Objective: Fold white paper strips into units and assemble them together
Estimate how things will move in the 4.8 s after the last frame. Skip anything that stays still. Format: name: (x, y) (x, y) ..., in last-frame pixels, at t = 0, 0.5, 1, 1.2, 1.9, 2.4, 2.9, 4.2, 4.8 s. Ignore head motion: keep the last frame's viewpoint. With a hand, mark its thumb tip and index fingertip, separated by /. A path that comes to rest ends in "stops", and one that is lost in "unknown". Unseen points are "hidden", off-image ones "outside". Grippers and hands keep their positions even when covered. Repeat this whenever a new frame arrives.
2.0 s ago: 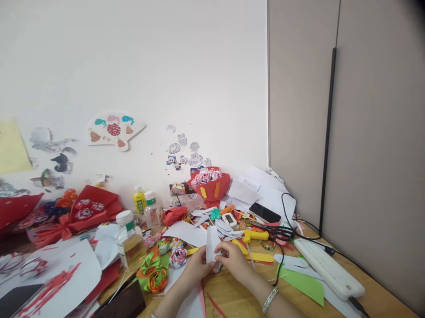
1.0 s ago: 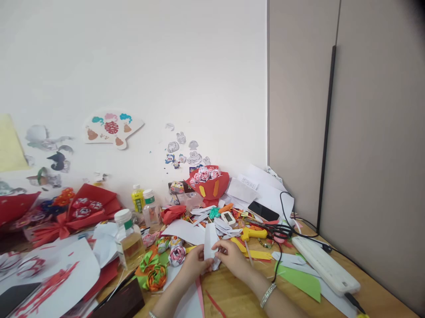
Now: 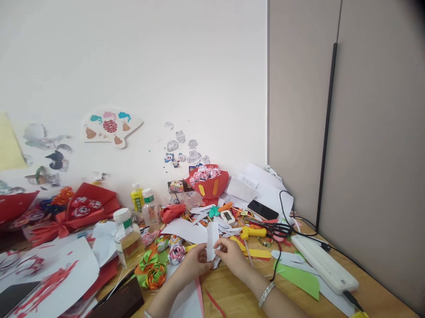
left hand: (217, 265)/(218, 251) (217, 256)/(214, 252) (215, 254)/(209, 257) (215, 255)/(211, 256) (216, 253)/(213, 257) (217, 252)/(215, 255) (219, 255)/(216, 258) (212, 246)/(207, 259) (213, 249)/(207, 261)
right hand: (218, 252)/(214, 249) (215, 254)/(212, 251) (216, 254)/(212, 250) (216, 253)/(212, 250) (216, 255)/(212, 244) (212, 257)/(211, 242) (215, 249)/(213, 239) (262, 213)/(259, 209) unknown

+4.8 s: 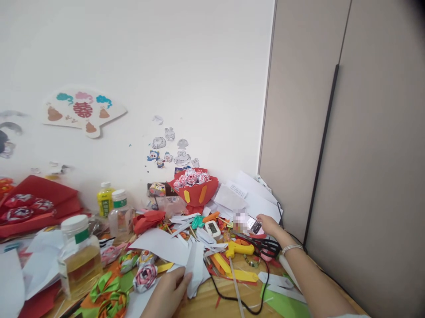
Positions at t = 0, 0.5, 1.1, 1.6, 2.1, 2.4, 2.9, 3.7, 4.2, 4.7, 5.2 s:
folded white paper strip: (195, 265) (194, 265) (194, 265) (193, 287) (194, 290) (194, 292) (195, 294) (195, 285) (195, 284) (195, 286) (195, 289)
left hand: (193, 272)/(184, 288) (191, 271)/(184, 289) (192, 271)/(186, 289) (192, 265)/(188, 281) (192, 264)/(189, 277) (193, 264)/(191, 275) (193, 265)/(192, 279) (192, 267)/(189, 280) (192, 268)/(189, 279) stops

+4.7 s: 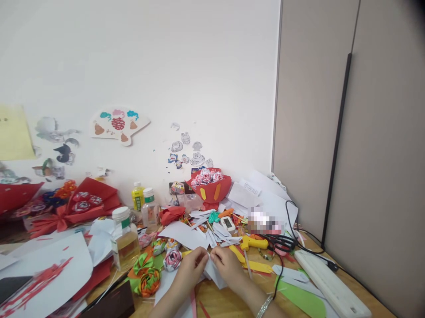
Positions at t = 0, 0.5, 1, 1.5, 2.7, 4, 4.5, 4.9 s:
folded white paper strip: (214, 269) (214, 272) (212, 272) (212, 271) (209, 241) (205, 250) stops
left hand: (209, 255)/(209, 263) (209, 259)/(210, 262) (207, 259)/(207, 265) (208, 260)/(210, 266) (211, 253)/(208, 255) (217, 264)/(213, 258) (217, 265)/(212, 257) (217, 267)/(213, 251)
right hand: (213, 254)/(212, 263) (213, 256)/(211, 262) (213, 258)/(212, 264) (212, 257)/(211, 262) (213, 253)/(210, 252) (213, 258)/(210, 249) (213, 255)/(211, 248) (215, 252)/(213, 246)

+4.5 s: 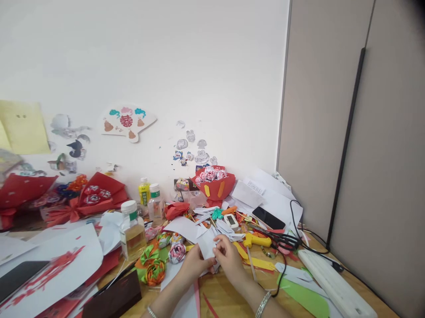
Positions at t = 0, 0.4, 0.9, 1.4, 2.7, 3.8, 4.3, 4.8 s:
folded white paper strip: (207, 245) (209, 245) (207, 245) (206, 243) (210, 247) (212, 253) (215, 258) (214, 258)
left hand: (220, 259)/(215, 251) (219, 260)/(215, 245) (217, 251)/(213, 250) (210, 242)/(210, 249) (203, 239)/(208, 240) (212, 246)/(210, 246) (214, 248)/(212, 254) (212, 249)/(208, 255)
right hand: (216, 250)/(214, 243) (218, 247)/(215, 241) (216, 248)/(214, 242) (215, 255)/(212, 238) (220, 242)/(217, 240) (218, 247)/(217, 256) (214, 251)/(217, 259) (215, 252)/(216, 260)

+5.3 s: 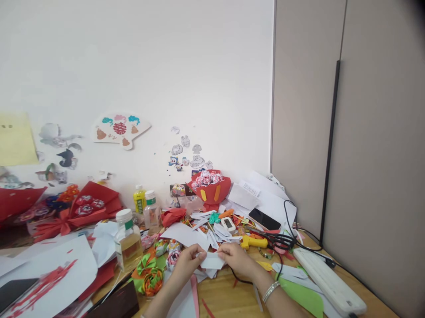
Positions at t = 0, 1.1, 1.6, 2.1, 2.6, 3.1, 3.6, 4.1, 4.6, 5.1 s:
folded white paper strip: (212, 261) (211, 263) (211, 273) (210, 274) (210, 272) (211, 271) (211, 271) (213, 270) (213, 273) (213, 275)
left hand: (208, 253)/(203, 258) (206, 253)/(204, 259) (211, 266)/(212, 274) (209, 266)/(209, 273) (209, 264)/(210, 272) (211, 263)/(209, 272) (208, 263)/(207, 270) (208, 264)/(206, 273) (213, 266)/(211, 273) (214, 266)/(210, 275)
right hand: (218, 256)/(218, 262) (217, 259)/(217, 267) (216, 267)/(217, 275) (214, 266)/(216, 272) stops

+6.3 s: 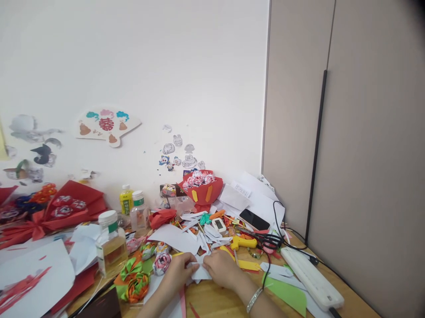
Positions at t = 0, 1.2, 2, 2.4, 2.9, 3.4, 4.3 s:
folded white paper strip: (201, 271) (196, 264) (198, 263) (200, 258) (202, 254) (202, 256) (201, 260)
left hand: (197, 264)/(197, 268) (202, 256)/(200, 260) (209, 264)/(206, 269) (207, 265)/(203, 273) (207, 263)/(203, 269) (209, 264)/(209, 273) (207, 266)/(208, 271)
right hand: (206, 264)/(208, 267) (201, 263)/(204, 272) (205, 257)/(207, 261) (209, 250)/(212, 256) (202, 259)/(202, 259) (207, 251)/(205, 264) (207, 252)/(210, 261)

